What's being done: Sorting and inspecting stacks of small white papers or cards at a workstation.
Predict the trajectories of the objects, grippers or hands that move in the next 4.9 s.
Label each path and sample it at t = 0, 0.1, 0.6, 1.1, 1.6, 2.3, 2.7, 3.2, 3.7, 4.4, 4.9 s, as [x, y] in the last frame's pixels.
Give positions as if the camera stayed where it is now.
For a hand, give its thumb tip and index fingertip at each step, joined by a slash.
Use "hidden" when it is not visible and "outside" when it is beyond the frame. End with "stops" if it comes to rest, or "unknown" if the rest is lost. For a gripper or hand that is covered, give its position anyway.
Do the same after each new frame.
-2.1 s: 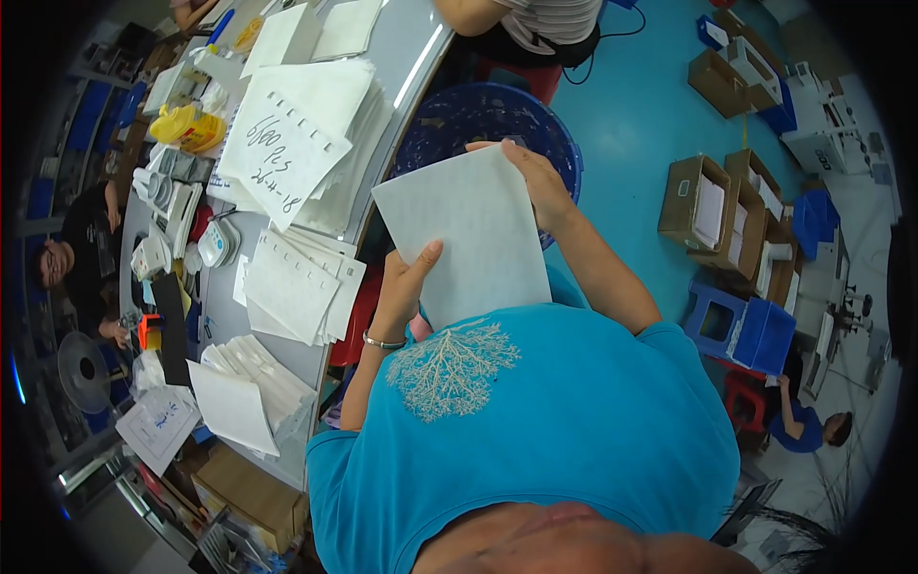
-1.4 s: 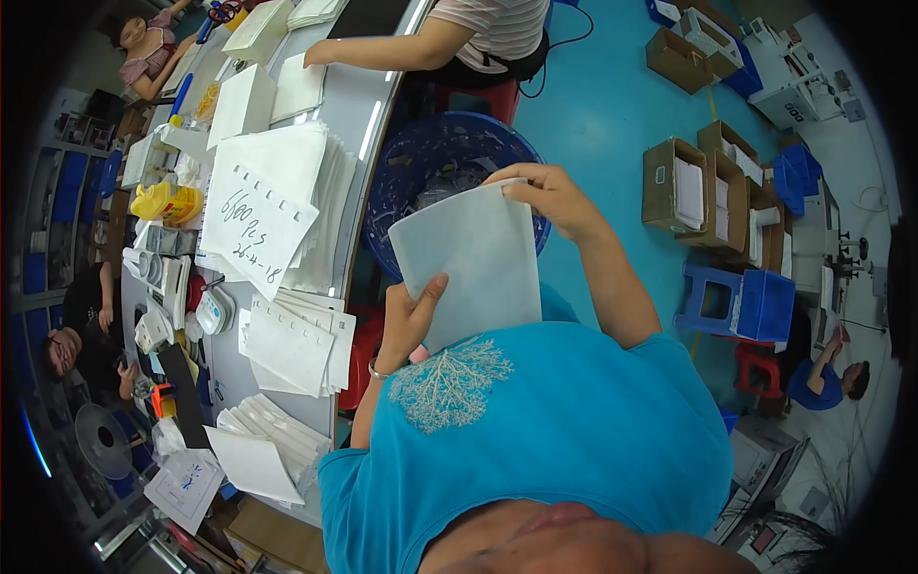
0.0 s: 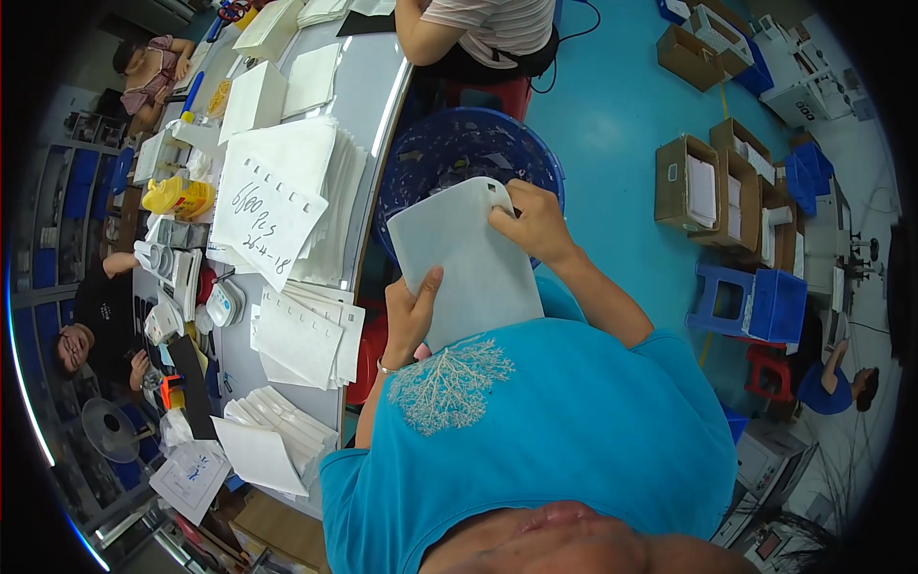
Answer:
stack of white sheets with square cutouts: [465, 263] [464, 264] [472, 264] [468, 253] [472, 251] [458, 249] [450, 247] [446, 255] [456, 249] [433, 240] [445, 242]
bunch of small white paper squares: hidden hidden hidden hidden hidden hidden [530, 233] hidden hidden [513, 226] hidden
left hand: [435, 268]/[439, 271] [437, 270]/[440, 271] [435, 273]/[443, 271] [431, 262]/[438, 260] [445, 264]/[440, 259] [428, 265]/[430, 261] [416, 254]/[418, 249] [423, 270]/[418, 262] [448, 293]/[448, 284] [437, 283]/[427, 272] [448, 293]/[446, 289]
right hand: [498, 211]/[495, 205] [500, 209]/[497, 204] [509, 208]/[497, 209] [516, 202]/[505, 210] [508, 225]/[504, 211] [500, 220]/[491, 222] [512, 198]/[506, 216] [496, 248]/[487, 239] [507, 243]/[492, 244] [515, 211]/[505, 207] [502, 251]/[503, 248]

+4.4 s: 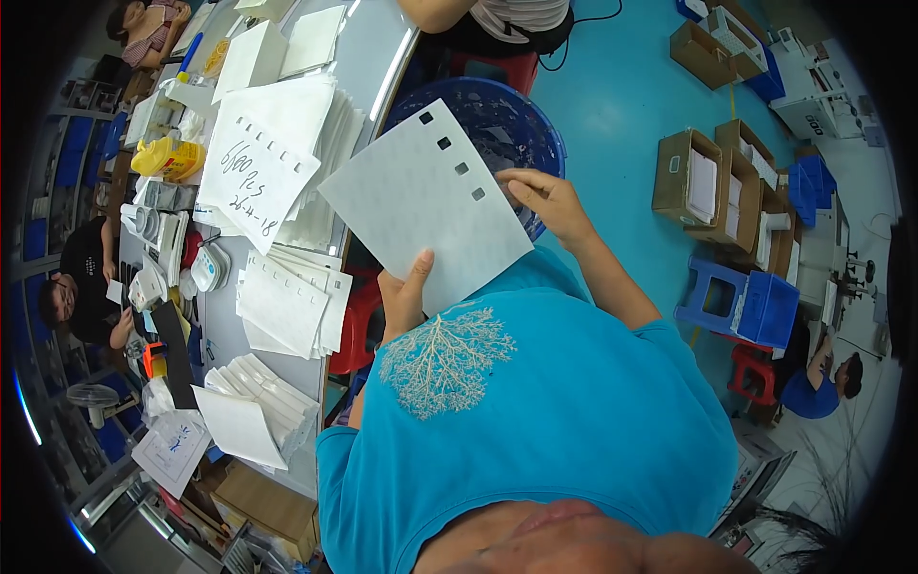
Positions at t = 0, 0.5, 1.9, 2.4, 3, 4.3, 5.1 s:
stack of white sheets with square cutouts: [427, 207] [441, 209] [420, 215] [412, 221] [274, 293] [280, 303] [280, 303]
bunch of small white paper squares: [514, 197] hidden hidden hidden [444, 179] hidden [150, 139]
left hand: [430, 251]/[419, 239] [440, 262]/[439, 257] [439, 254]/[435, 248] [423, 268]/[415, 256] [284, 331]/[268, 327] [334, 352]/[327, 344] [325, 346]/[317, 336]
right hand: [517, 181]/[506, 176] [499, 222]/[501, 219] [505, 215]/[498, 218] [505, 209]/[493, 224] [444, 170]/[442, 166] [151, 132]/[129, 135] [158, 147]/[154, 146]

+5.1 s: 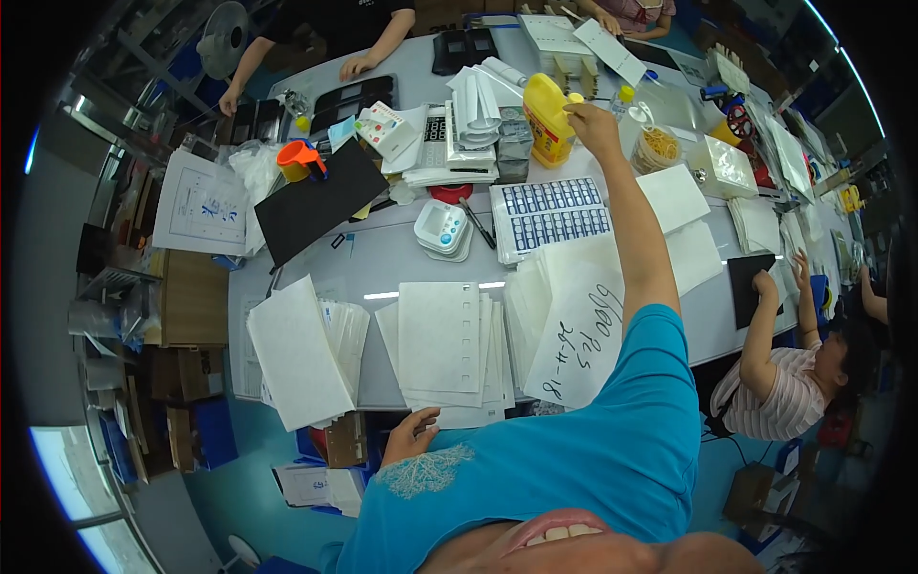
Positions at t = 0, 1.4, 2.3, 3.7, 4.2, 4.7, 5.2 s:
stack of plain white sheets: [298, 353] [303, 356] [318, 360] [562, 512] [552, 527] [547, 514] [543, 503]
left hand: [436, 429]/[436, 410] [283, 405]/[266, 392] [297, 401]/[289, 367] [557, 513]/[559, 490] [546, 530]/[555, 511] [542, 505]/[550, 487] [525, 458]/[546, 464]
right hand: [569, 116]/[567, 106] [345, 348]/[346, 327] [367, 331]/[369, 304] [628, 513]/[625, 497] [614, 523]/[613, 512] [613, 521]/[617, 506] [606, 515]/[615, 503]

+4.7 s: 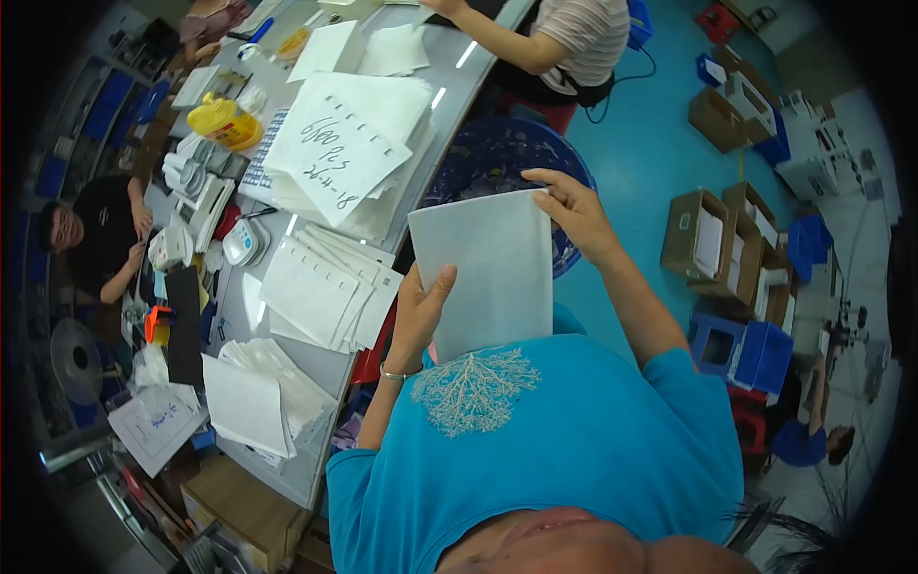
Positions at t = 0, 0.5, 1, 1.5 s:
left hand: [448, 263]/[451, 250] [395, 258]/[433, 246] [380, 240]/[409, 211] [393, 212]/[419, 202]
right hand: [535, 199]/[522, 190] [514, 202]/[503, 186] [508, 195]/[500, 182] [509, 204]/[503, 191]

